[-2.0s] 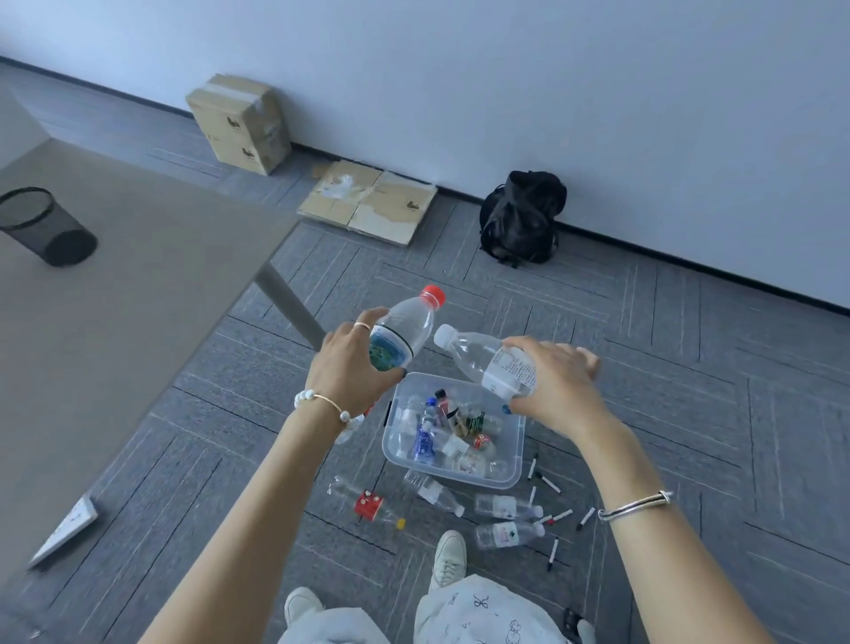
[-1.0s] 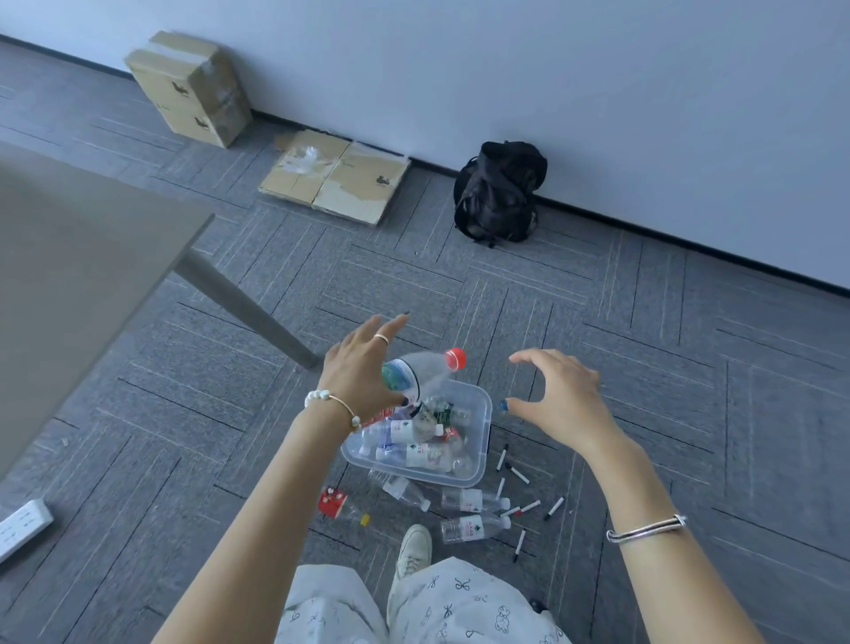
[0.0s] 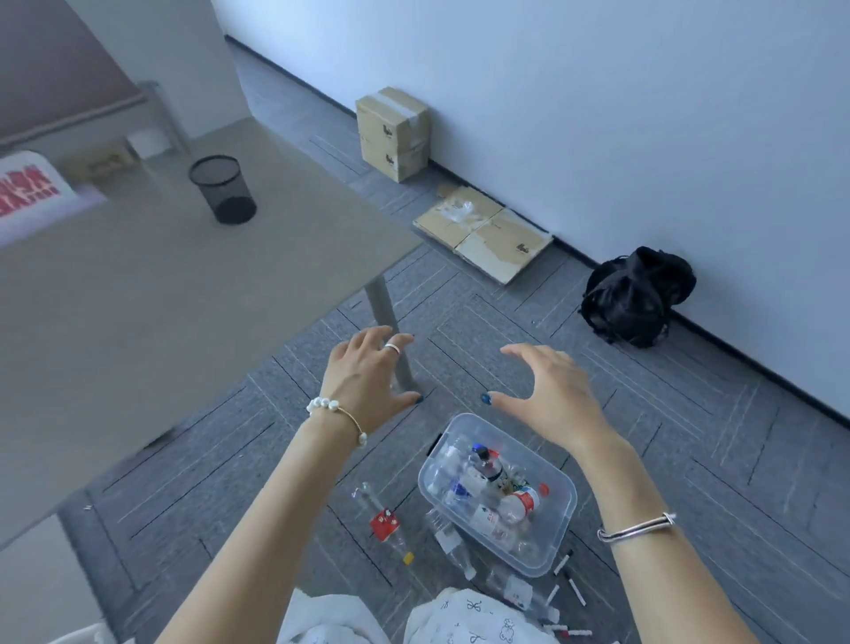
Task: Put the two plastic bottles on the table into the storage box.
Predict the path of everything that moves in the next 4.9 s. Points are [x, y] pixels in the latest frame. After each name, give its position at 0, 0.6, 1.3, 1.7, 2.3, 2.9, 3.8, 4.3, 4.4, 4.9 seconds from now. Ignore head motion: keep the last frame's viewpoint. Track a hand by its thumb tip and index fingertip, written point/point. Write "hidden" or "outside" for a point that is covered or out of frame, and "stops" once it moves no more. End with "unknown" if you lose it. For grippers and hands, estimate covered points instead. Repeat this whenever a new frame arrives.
clear water bottle with white label: hidden outside outside outside outside outside [31, 351] [328, 349] [362, 336] [476, 310]
clear white-capped water bottle: hidden outside outside outside outside outside [109, 413] [422, 451] [452, 449] [555, 440]
left hand: [427, 388]/[414, 326] outside outside outside outside outside [57, 370]/[50, 318] [344, 371]/[349, 313] [377, 361]/[383, 304] [482, 340]/[492, 288]
right hand: [485, 387]/[501, 342] [39, 400]/[58, 340] outside outside outside outside [106, 409]/[159, 353] [405, 442]/[469, 397] [431, 438]/[500, 399] [533, 431]/[601, 400]

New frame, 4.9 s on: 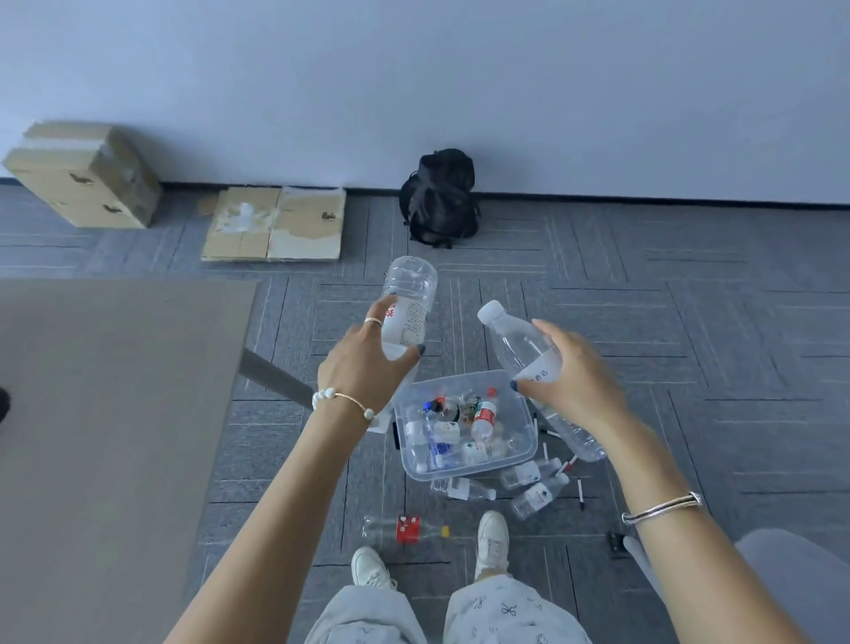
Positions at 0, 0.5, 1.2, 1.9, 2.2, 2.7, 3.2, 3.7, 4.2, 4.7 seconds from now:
clear water bottle with white label: [402, 323] [492, 313] [541, 302] [557, 298] [580, 295] [631, 322] [641, 300] stops
clear white-capped water bottle: [539, 376] [507, 352] [497, 359] [477, 396] stops
left hand: [419, 342]/[390, 288] [474, 352]/[430, 295] [488, 357]/[454, 306] [489, 363]/[459, 312] [499, 362]/[479, 318] [532, 372]/[520, 319] [531, 373]/[516, 326] [527, 375]/[505, 327] [523, 376]/[501, 327] [536, 355]/[511, 309]
right hand: [512, 380]/[536, 316] [542, 366]/[533, 304] [560, 359]/[541, 307] [549, 362]/[532, 317] [562, 357]/[545, 309] [603, 362]/[592, 311] [599, 371]/[588, 317] [586, 373]/[577, 319] [578, 372]/[572, 319] [589, 355]/[583, 305]

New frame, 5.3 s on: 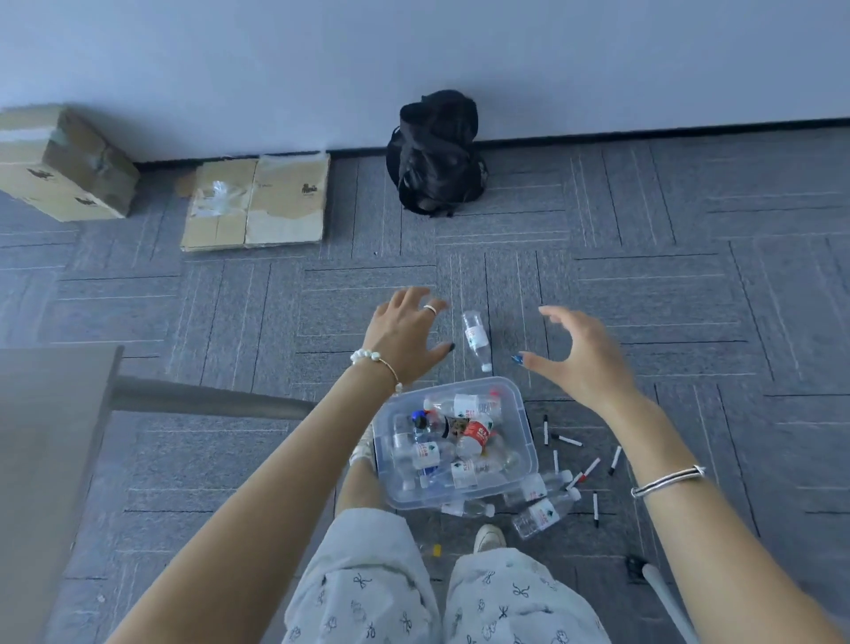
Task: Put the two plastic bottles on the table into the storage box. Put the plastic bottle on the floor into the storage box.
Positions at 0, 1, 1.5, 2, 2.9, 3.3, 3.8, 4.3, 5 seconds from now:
clear water bottle with white label: [477, 339] [474, 334] [467, 332] [481, 392] [508, 446] stops
red-label bottle with yellow cap: [428, 548] [428, 548] [428, 548] [428, 548] [428, 548] [428, 548] [428, 548] [428, 548] [397, 554]
clear water bottle with white label: [460, 507] [460, 507] [460, 507] [460, 507] [460, 507] [460, 507] [460, 507] [460, 507] [429, 525]
left hand: [456, 340]/[445, 297] [443, 333]/[444, 320] [430, 342]/[430, 326] [446, 363]/[442, 347] [456, 440]/[449, 422] [432, 494]/[430, 475] [406, 560]/[403, 537] [409, 529]/[407, 511] [396, 568]/[402, 531]
right hand: [518, 355]/[540, 307] [466, 337]/[483, 316] [460, 344]/[474, 319] [474, 399]/[489, 368] [503, 467]/[509, 437] [476, 518]/[484, 486] [462, 578]/[470, 545] [447, 535]/[450, 511] [435, 543]/[432, 512]

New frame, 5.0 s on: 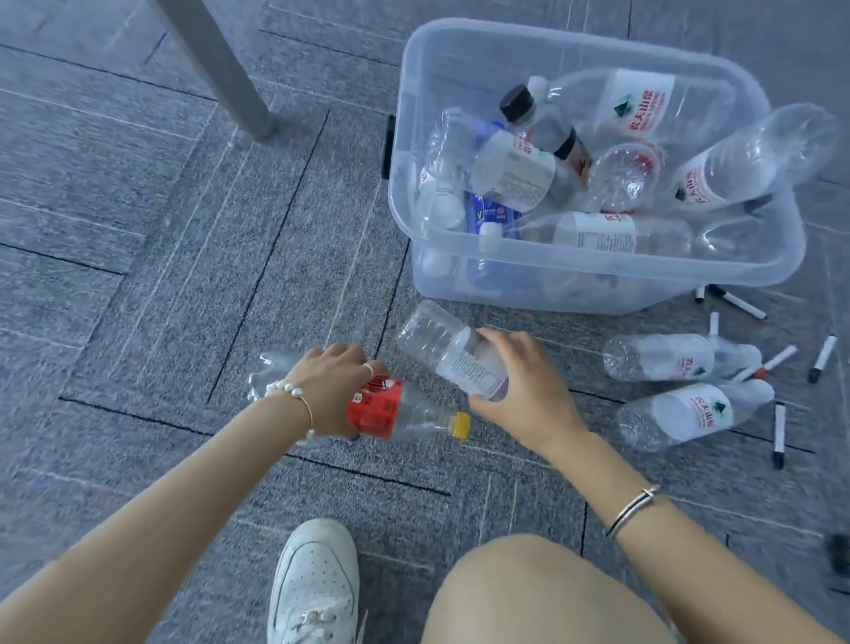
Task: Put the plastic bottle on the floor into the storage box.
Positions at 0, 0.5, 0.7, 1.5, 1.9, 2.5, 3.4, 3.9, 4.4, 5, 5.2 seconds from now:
red-label bottle with yellow cap: [372, 405] [319, 359] [309, 340] [532, 178] [509, 176] [498, 173] stops
clear water bottle with white label: [461, 359] [412, 319] [399, 285] [613, 72] [575, 130] [569, 125] stops
small white-capped water bottle: [677, 357] [677, 357] [677, 357] [677, 357] [677, 357] [677, 357] [691, 357] [629, 369] [668, 371] [843, 345] outside
small white-capped water bottle: [693, 413] [693, 413] [693, 413] [693, 413] [693, 413] [693, 413] [703, 406] [673, 420] [756, 417] outside outside
left hand: [362, 434]/[393, 364] [330, 399]/[327, 319] [323, 386]/[314, 295] [536, 219]/[564, 107] [523, 220]/[533, 104] [675, 279]/[657, 211] [654, 377]/[680, 322] [640, 392]/[604, 338] [686, 390]/[645, 343] outside/[799, 322] outside
right hand: [470, 394]/[481, 328] [419, 372]/[434, 283] [408, 350]/[423, 245] [613, 127]/[656, 13] [599, 167]/[635, 74] [676, 262]/[708, 220] [683, 399]/[724, 379] [644, 420]/[693, 395] [727, 412]/[806, 390] outside outside

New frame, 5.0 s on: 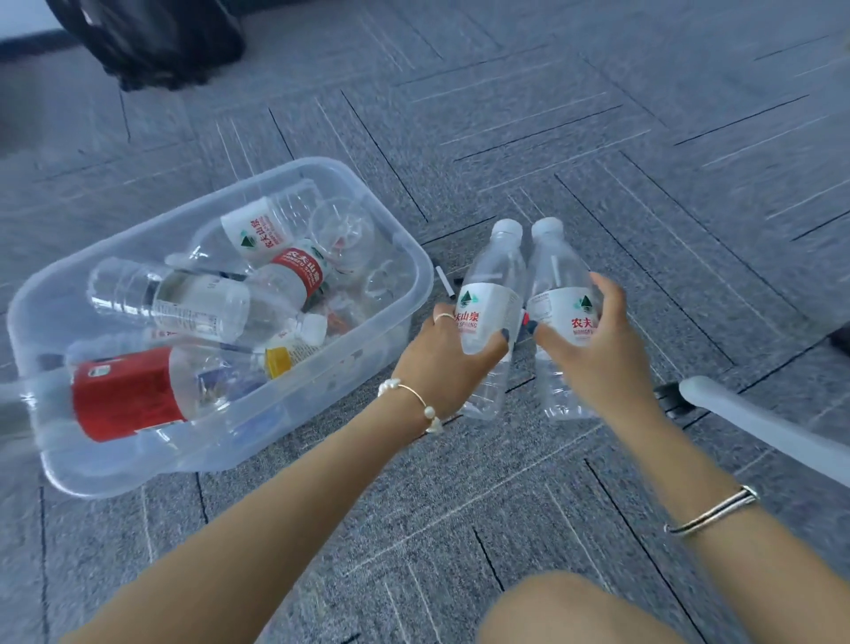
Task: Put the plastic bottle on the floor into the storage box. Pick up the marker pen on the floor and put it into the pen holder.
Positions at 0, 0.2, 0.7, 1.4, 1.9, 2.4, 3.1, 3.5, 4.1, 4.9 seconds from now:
small white-capped water bottle: [487, 316] [455, 268] [160, 204] [224, 222] [229, 238] stops
small white-capped water bottle: [563, 316] [543, 266] [244, 187] [297, 220] stops
bunch of blue and black markers: [448, 283] [448, 283] [448, 283] [448, 283] [448, 283] [448, 283] [448, 283] [517, 230] [526, 220] [494, 241]
bunch of red and black markers: [537, 306] [537, 306] [537, 306] [537, 306] [537, 306] [537, 306] [537, 306] [537, 306] [542, 289] [538, 278]
left hand: [502, 332]/[459, 316] [470, 290]/[424, 268] [200, 220]/[133, 207] [278, 212]/[199, 193] [426, 249]/[394, 199] [484, 306]/[470, 284] [485, 308]/[459, 300] [465, 277]/[457, 273] [475, 272]/[466, 273] [451, 284]/[437, 292]
right hand: [536, 326]/[588, 274] [511, 275]/[570, 217] [195, 212]/[247, 123] [324, 253]/[329, 213] [525, 280]/[527, 243] [563, 310]/[567, 287] [560, 331]/[567, 314] [551, 335]/[569, 336] [536, 292]/[544, 306] [529, 288]/[530, 298]

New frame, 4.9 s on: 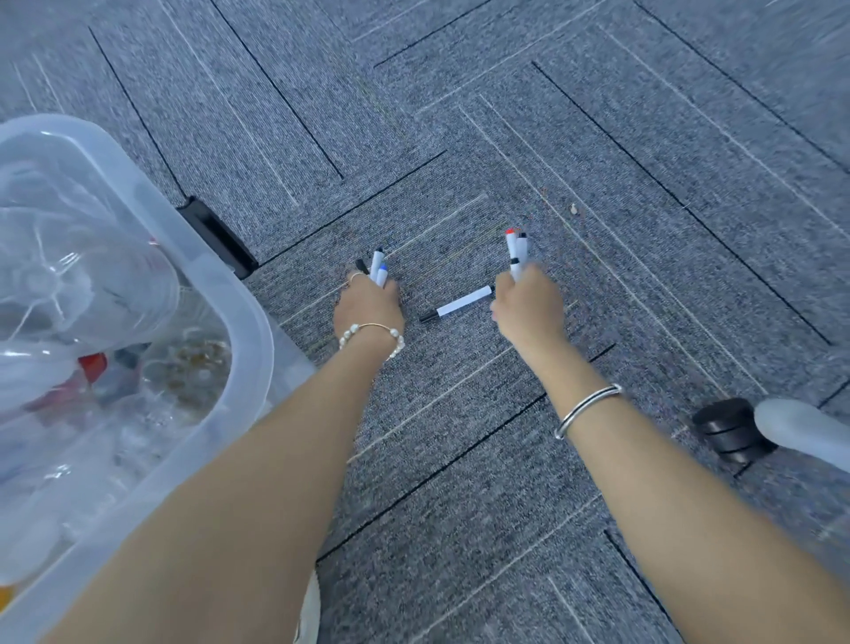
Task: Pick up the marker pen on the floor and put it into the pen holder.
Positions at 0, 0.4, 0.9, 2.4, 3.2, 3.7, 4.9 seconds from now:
bunch of blue and black markers: [376, 268] [359, 299] [352, 254] hidden hidden hidden hidden
bunch of red and black markers: [515, 252] [458, 278] [479, 231] hidden hidden hidden hidden
left hand: [385, 279]/[370, 290] [380, 299]/[386, 311] [432, 266]/[417, 320] unknown
right hand: [503, 269]/[507, 281] [451, 287]/[472, 303] [453, 248]/[446, 269] unknown

